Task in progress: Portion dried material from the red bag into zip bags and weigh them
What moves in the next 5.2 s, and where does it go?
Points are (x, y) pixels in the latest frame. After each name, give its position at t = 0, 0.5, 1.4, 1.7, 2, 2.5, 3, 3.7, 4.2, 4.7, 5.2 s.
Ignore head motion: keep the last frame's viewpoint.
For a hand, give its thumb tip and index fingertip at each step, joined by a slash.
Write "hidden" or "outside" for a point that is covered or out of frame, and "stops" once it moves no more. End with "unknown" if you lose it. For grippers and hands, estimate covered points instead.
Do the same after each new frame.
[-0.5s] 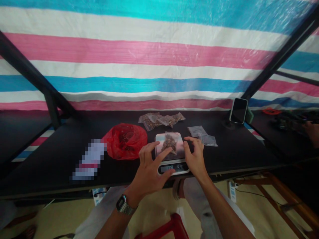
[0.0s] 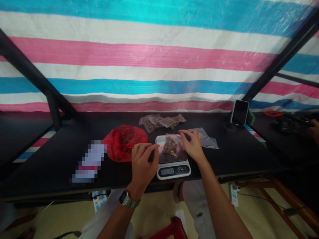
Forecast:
small clear zip bag of dried material: (170, 147) (170, 146) (102, 153) (91, 156) (92, 156) (96, 150) (120, 150) (169, 145) (175, 142) (181, 138) (183, 136)
white digital kitchen scale: (172, 157) (172, 157) (172, 157) (172, 157) (172, 157) (172, 157) (172, 157) (172, 157) (177, 152) (177, 149) (175, 149)
left hand: (156, 147)/(159, 146) (150, 147)/(155, 147) (123, 144)/(131, 145) (120, 144)/(130, 145) (121, 145)/(135, 147) (123, 145)/(133, 143) (144, 153)/(148, 142) (151, 150)/(157, 148) (158, 151)/(159, 147) (161, 158)/(163, 159) (169, 181)/(166, 196)
right hand: (180, 133)/(178, 133) (175, 135)/(174, 135) (125, 137)/(118, 138) (121, 140)/(115, 142) (124, 140)/(118, 142) (130, 138)/(124, 135) (155, 142)/(156, 138) (181, 138)/(182, 138) (185, 135)/(187, 136) (189, 131)/(190, 131) (190, 129)/(190, 130)

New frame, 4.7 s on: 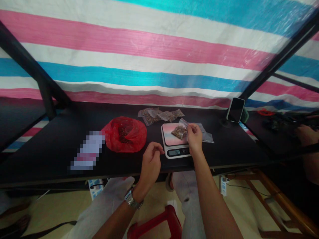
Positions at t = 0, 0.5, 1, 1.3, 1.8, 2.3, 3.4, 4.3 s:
left hand: (160, 150)/(162, 150) (167, 170)/(164, 183) (173, 205)/(175, 213) (165, 183)/(169, 191) (165, 212)/(166, 217) (157, 163)/(165, 160) (188, 212)/(191, 214) (191, 224)/(192, 225)

